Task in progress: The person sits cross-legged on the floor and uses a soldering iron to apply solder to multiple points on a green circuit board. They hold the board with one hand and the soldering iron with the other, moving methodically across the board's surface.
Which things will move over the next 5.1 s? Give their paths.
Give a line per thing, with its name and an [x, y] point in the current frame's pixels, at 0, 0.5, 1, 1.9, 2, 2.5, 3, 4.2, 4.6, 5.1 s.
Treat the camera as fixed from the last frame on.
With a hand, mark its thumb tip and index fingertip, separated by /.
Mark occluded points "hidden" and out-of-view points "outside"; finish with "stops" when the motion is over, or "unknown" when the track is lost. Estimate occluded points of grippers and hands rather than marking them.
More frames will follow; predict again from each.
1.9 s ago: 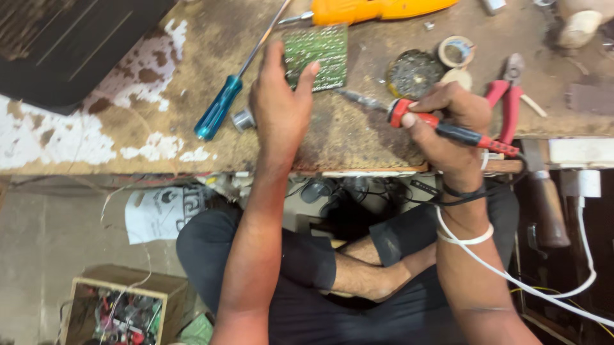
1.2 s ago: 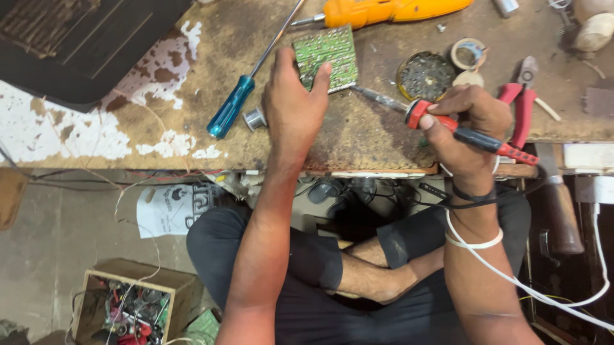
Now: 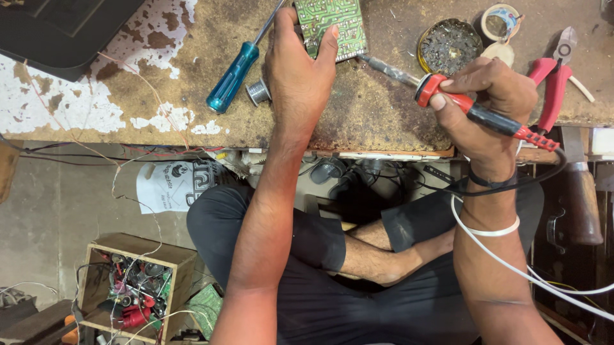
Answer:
green circuit board: [331, 27] [321, 40] [312, 82] [299, 152] [301, 155] [295, 183] [293, 188] [289, 180] [288, 185] [303, 202]
red and black soldering iron: [459, 101] [446, 115] [435, 159] [418, 233] [419, 238] [412, 265] [410, 269] [404, 269] [455, 280] [465, 277]
left hand: [338, 29]/[307, 18] [324, 43]/[297, 28] [315, 84]/[288, 69] [300, 152]/[271, 139] [301, 156]/[272, 142] [295, 183]/[267, 167] [292, 188]/[262, 172] [292, 184]/[264, 172] [290, 192]/[263, 180] [303, 223]/[288, 205]
right hand: [436, 93]/[459, 91] [420, 107]/[445, 105] [410, 152]/[433, 149] [391, 225]/[417, 219] [391, 230]/[417, 223] [390, 260]/[411, 251] [388, 265]/[409, 255] [381, 261]/[405, 258] [445, 261]/[459, 267] [457, 257]/[464, 272]

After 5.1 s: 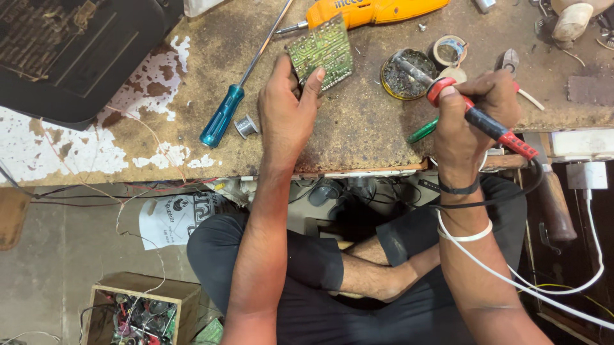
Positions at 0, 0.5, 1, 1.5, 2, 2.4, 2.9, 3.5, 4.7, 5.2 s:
green circuit board: [320, 55] [313, 58] [311, 53] [314, 52] [315, 55] [318, 58] [324, 66] [327, 68] [325, 63] [324, 62]
red and black soldering iron: [463, 105] [424, 122] [418, 114] [421, 110] [420, 114] [424, 117] [431, 124] [433, 126] [430, 121] [429, 120]
left hand: [322, 72]/[307, 66] [314, 72]/[299, 77] [313, 65]/[299, 69] [316, 61]/[303, 67] [317, 65]/[304, 70] [320, 70]/[307, 73] [327, 75]/[313, 75] stops
right hand: [454, 87]/[462, 102] [403, 112]/[421, 110] [396, 104]/[413, 105] [398, 102]/[417, 99] [398, 103]/[417, 101] [403, 107]/[421, 106] [409, 116]/[428, 117] [411, 115]/[431, 113] [408, 112]/[425, 110] [406, 111]/[425, 108]

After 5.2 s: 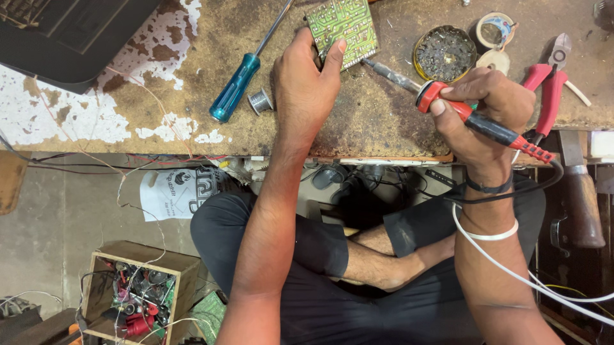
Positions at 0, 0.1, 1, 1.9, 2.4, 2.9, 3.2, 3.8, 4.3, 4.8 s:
red and black soldering iron: [460, 110] [458, 108] [453, 102] [451, 104] [451, 105] [450, 104] [449, 107] [471, 105] [506, 99] [499, 99]
left hand: [341, 45]/[329, 47] [342, 43]/[328, 46] [338, 37]/[323, 40] [336, 41]/[320, 44] [336, 42]/[322, 43] [333, 42]/[321, 45] [334, 44]/[323, 46] [334, 47]/[322, 46] [342, 50]/[339, 41] [342, 52]/[340, 43]
right hand: [435, 98]/[457, 96] [434, 97]/[456, 98] [428, 90]/[451, 89] [427, 93]/[448, 92] [426, 93]/[449, 94] [424, 94]/[447, 93] [425, 98]/[447, 94] [452, 91]/[470, 90] [500, 83]/[514, 89] [488, 82]/[505, 86]

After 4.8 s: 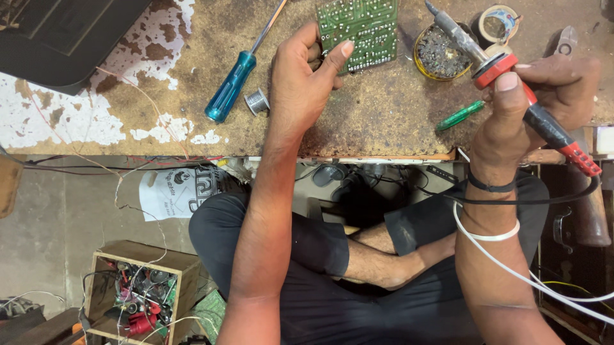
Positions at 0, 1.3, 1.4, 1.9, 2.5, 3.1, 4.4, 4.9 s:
green circuit board: [357, 34] [352, 41] [352, 41] [349, 41] stops
red and black soldering iron: [518, 93] [474, 113] [473, 113] [466, 111] [469, 114] [470, 117] [473, 113] [475, 113]
left hand: [350, 45]/[347, 36] [352, 46]/[330, 56] [351, 46]/[329, 56] [349, 45]/[328, 52] [348, 46]/[329, 56] stops
right hand: [508, 75]/[524, 79] [448, 104]/[470, 100] [447, 102]/[470, 98] [437, 100]/[463, 99] [443, 102]/[468, 100] [444, 106]/[466, 107] [445, 98]/[468, 100] [447, 100]/[471, 99]

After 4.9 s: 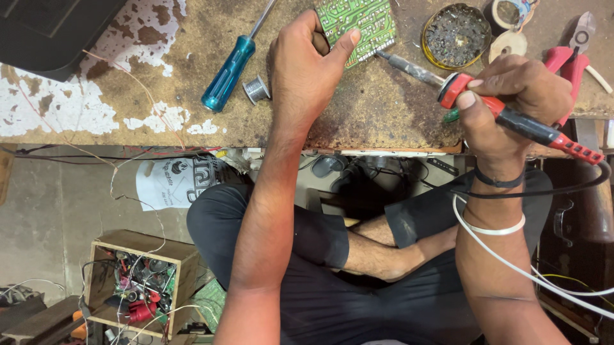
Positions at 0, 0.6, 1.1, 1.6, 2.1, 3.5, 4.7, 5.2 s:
green circuit board: [355, 29] [353, 24] [355, 18] [325, 45] [319, 58] [316, 51] [322, 52] [324, 49]
red and black soldering iron: [490, 105] [488, 103] [487, 96] [448, 130] [445, 148] [439, 145] [444, 142] [453, 139]
left hand: [356, 34]/[332, 44] [354, 30]/[330, 47] [354, 27]/[329, 39] [321, 59]/[310, 58] [314, 73]/[307, 58] [317, 67]/[306, 67] [323, 68]/[310, 73] [325, 65]/[314, 67]
right hand: [461, 92]/[486, 90] [461, 89]/[484, 90] [462, 83]/[482, 82] [432, 127]/[446, 124] [426, 143]/[441, 145] [411, 127]/[435, 129] [419, 126]/[442, 127] [427, 124]/[449, 124]

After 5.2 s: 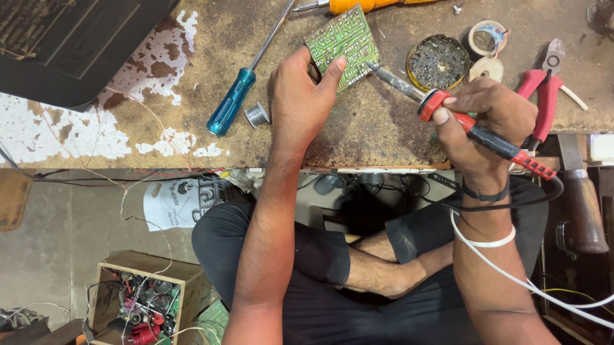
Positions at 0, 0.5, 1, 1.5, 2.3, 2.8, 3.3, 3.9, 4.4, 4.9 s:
red and black soldering iron: [461, 120] [459, 118] [460, 116] [461, 113] [460, 113] [461, 111] [461, 110] [464, 107] [456, 114] [452, 119]
right hand: [438, 107]/[458, 107] [433, 104]/[455, 106] [436, 102]/[456, 102] [437, 101]/[459, 102] [436, 99]/[457, 101] [437, 96]/[461, 98] [436, 95]/[459, 97] [440, 94]/[461, 98] [432, 101]/[455, 102] [429, 108]/[451, 108]

